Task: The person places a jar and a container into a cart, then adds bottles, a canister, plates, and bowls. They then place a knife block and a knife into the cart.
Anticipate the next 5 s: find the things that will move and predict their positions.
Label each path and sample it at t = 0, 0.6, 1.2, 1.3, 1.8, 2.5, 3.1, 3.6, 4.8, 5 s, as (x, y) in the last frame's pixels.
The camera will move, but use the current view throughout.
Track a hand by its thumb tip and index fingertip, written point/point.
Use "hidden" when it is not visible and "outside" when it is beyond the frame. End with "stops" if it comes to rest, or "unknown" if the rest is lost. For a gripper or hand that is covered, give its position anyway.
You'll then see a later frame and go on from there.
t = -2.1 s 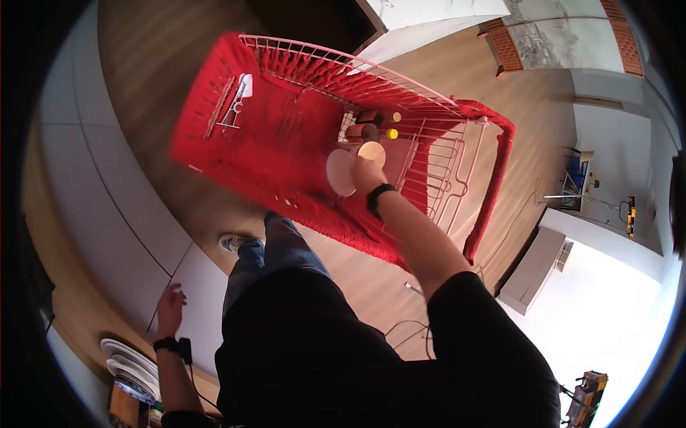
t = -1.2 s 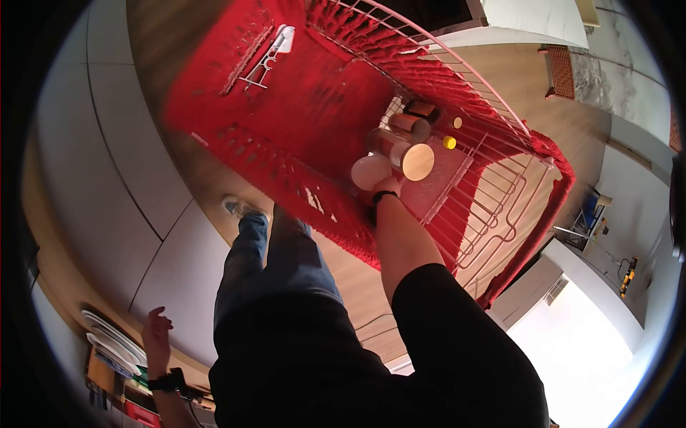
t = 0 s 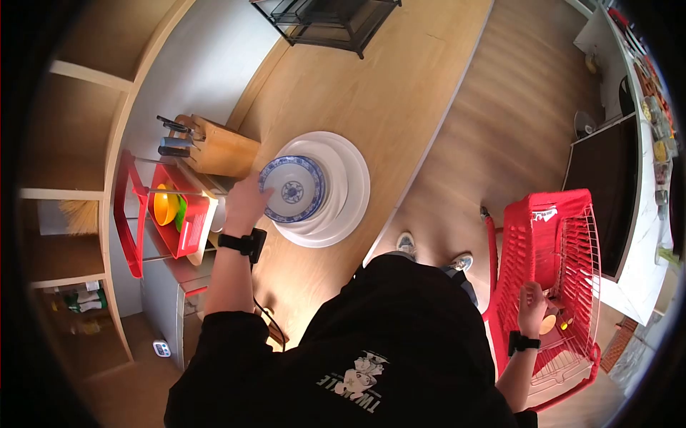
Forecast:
blue-and-white patterned dish: (292, 189) (480, 256) (550, 310) (535, 307) (527, 307) (517, 308) hidden hidden hidden hidden
blue-and-white patterned dish: hidden (297, 187) (297, 187) (297, 187) (297, 187) (297, 187) (297, 189) (352, 185) (522, 295) (512, 299)
left hand: (273, 192)/(262, 181) (464, 242)/(462, 225) (425, 258)/(421, 250) (406, 265)/(402, 260) (412, 272)/(406, 274) (416, 254)/(403, 258) (319, 215)/(313, 204) (358, 233)/(358, 223) (386, 295)/(381, 290) (379, 298)/(373, 294)
right hand: (524, 290)/(527, 285) (508, 289)/(511, 262) (555, 324)/(554, 324) (534, 320)/(534, 322) (500, 319)/(502, 321) (529, 319)/(529, 320) (539, 285)/(537, 287) (533, 273)/(532, 270) (516, 308)/(519, 310) (506, 312)/(509, 314)

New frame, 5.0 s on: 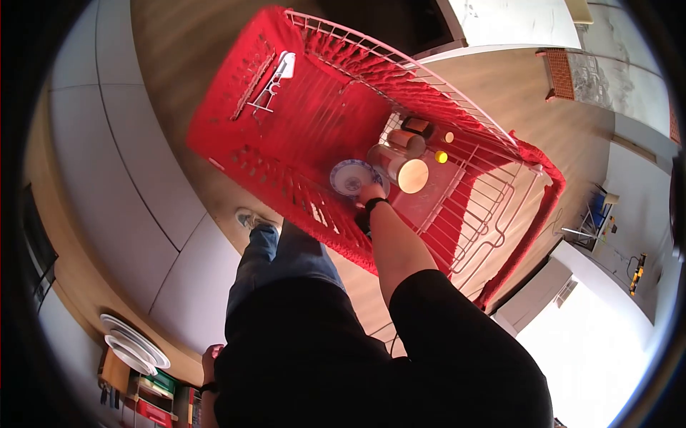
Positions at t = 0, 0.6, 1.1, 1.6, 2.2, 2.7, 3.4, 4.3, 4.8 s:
blue-and-white patterned dish: (352, 179) (359, 181) (351, 199) (351, 199) (351, 199) (351, 199) (351, 199) hidden hidden
cream saucer with a tan ring: (129, 357) (129, 357) (129, 357) (130, 359) (131, 380) (304, 236) (352, 168) (345, 191) hidden
left hand: (221, 348)/(220, 345) (212, 339)/(212, 337) (140, 371)/(137, 370) (145, 377)/(138, 374) (157, 408)/(151, 408) (122, 318)/(107, 312) (129, 310)/(118, 303) (133, 310)/(132, 311) (139, 375)/(143, 372)
right hand: (357, 199)/(364, 195) (370, 201)/(375, 200) (360, 176)/(359, 177) (175, 328)/(179, 328) (135, 393)/(127, 373) (363, 258)/(367, 233) (358, 190)/(362, 189) (355, 159)/(355, 165) (328, 205)/(331, 194)

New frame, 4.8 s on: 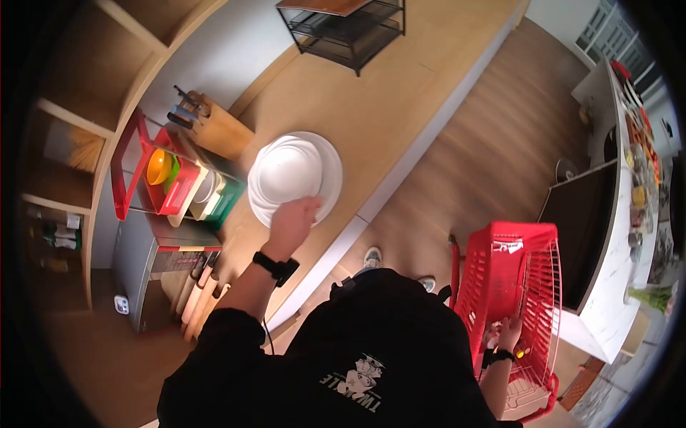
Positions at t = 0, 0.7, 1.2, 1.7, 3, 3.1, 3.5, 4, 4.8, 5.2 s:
white plate with a swirled rim: (287, 174) (284, 178) (284, 178) (285, 176) (450, 249) (461, 252) (508, 278) (511, 280) (539, 304) (544, 357)
medium white plate: hidden hidden hidden hidden (266, 174) (266, 174) (282, 178) (284, 178) (308, 170) (432, 245)
left hand: (320, 205)/(315, 210) (263, 195)/(263, 202) (267, 194)/(268, 194) (268, 191)/(266, 190) (361, 224)/(375, 213) (345, 208)/(349, 195) (273, 190)/(256, 190) (271, 192)/(263, 201) (271, 177)/(280, 164) (401, 221)/(404, 219)
right hand: (507, 319)/(511, 316) (477, 314)/(480, 312) (471, 320)/(474, 319) (466, 325)/(468, 323) (473, 269)/(478, 255) (480, 275)/(486, 261) (514, 307)/(513, 295) (515, 310)/(511, 297) (539, 337)/(543, 326) (543, 377)/(546, 376)

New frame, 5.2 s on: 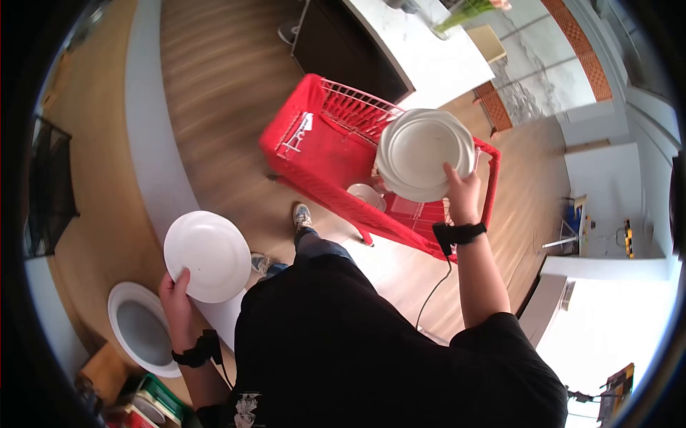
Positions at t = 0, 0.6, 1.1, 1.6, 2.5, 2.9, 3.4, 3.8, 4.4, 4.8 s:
white plate with a swirled rim: (426, 154) (363, 168) (348, 185) (347, 190) (358, 128) (358, 128) hidden hidden hidden hidden
medium white plate: (207, 256) (258, 191) (273, 198) (273, 199) (334, 140) (348, 170) (345, 185) stops
left hand: (183, 269)/(186, 261) (238, 202)/(233, 202) (258, 202)/(252, 205) (261, 199)/(257, 203) (315, 159)/(311, 160) (214, 253)/(197, 231) (210, 290)/(187, 265) unknown
right hand: (448, 166)/(451, 161) (371, 165)/(380, 168) (358, 184)/(365, 186) (356, 194)/(368, 197) (352, 137)/(347, 135) (362, 171)/(364, 172) (358, 188)/(366, 186) stops

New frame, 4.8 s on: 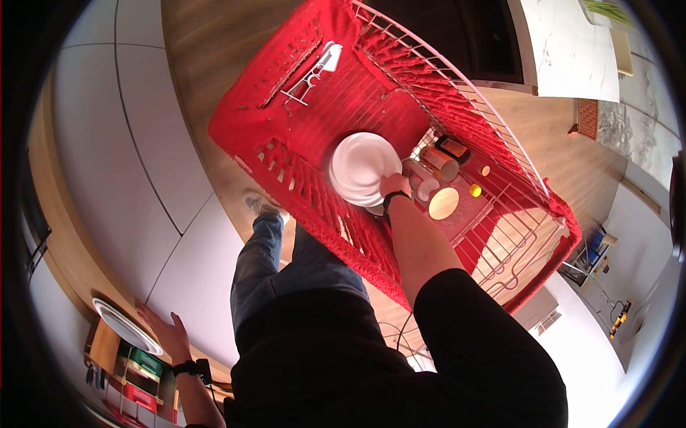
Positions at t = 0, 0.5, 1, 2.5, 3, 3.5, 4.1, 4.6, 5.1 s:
gray-blue textured plate: (125, 327) (125, 327) (125, 327) (135, 339) (179, 331) (308, 333) (384, 154) (339, 147) (333, 149)
large flat white plate: (128, 325) (128, 325) (128, 325) (128, 325) (131, 311) (130, 331) (146, 261) (199, 236) (207, 227)
left hand: (168, 316)/(141, 304) (162, 333)/(158, 330) (144, 360)/(149, 355) (133, 356)/(133, 355) (146, 349)/(148, 349) (140, 371)/(134, 358) (132, 333)/(123, 308) (171, 289)/(162, 270) (173, 284)/(163, 261)
right hand: (382, 175)/(391, 182) (385, 173)/(383, 172) (380, 220)/(383, 219) (158, 408)/(138, 376) (225, 392)/(221, 358) (349, 393)/(348, 376) (405, 185)/(413, 173) (357, 160)/(365, 160) (360, 151)/(364, 153)

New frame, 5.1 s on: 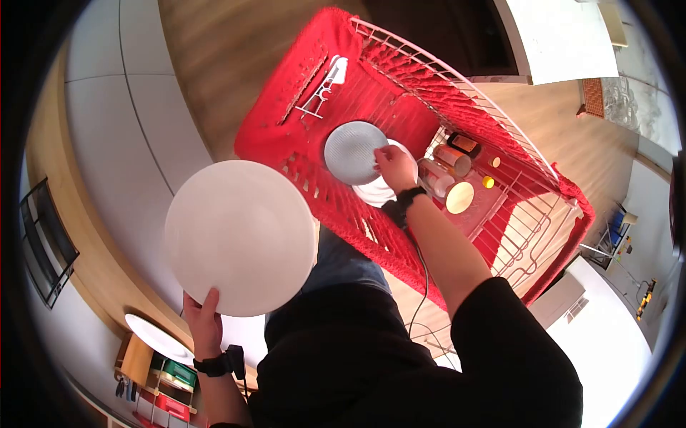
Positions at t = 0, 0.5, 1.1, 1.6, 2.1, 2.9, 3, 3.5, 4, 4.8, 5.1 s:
large flat white plate: (240, 238) (344, 179) (375, 135) (355, 142) (357, 144) (367, 120) (367, 120) (367, 120) (367, 120) hidden hidden
large white wide-rimmed plate: (160, 339) (160, 339) (160, 339) (160, 339) (160, 339) (160, 339) (160, 340) (157, 342) (181, 343) (368, 140) (343, 128)
left hand: (213, 290)/(201, 271) (238, 261)/(232, 243) (189, 319)/(158, 314) (191, 332)/(158, 314) (191, 333)/(157, 314) (189, 367)/(201, 358) (186, 369)/(195, 356) (178, 374)/(173, 363) (172, 377)/(162, 352) (169, 319)/(146, 303) (169, 318)/(143, 302)
right hand: (376, 156)/(380, 158) (413, 163)/(400, 157) (408, 146)/(407, 141) (387, 151)/(387, 147) (376, 169)/(379, 169) (409, 198)/(404, 196) (411, 208)/(406, 204) (381, 248)/(380, 243) (241, 420)/(224, 393) (401, 163)/(398, 162) (372, 152)/(370, 155)

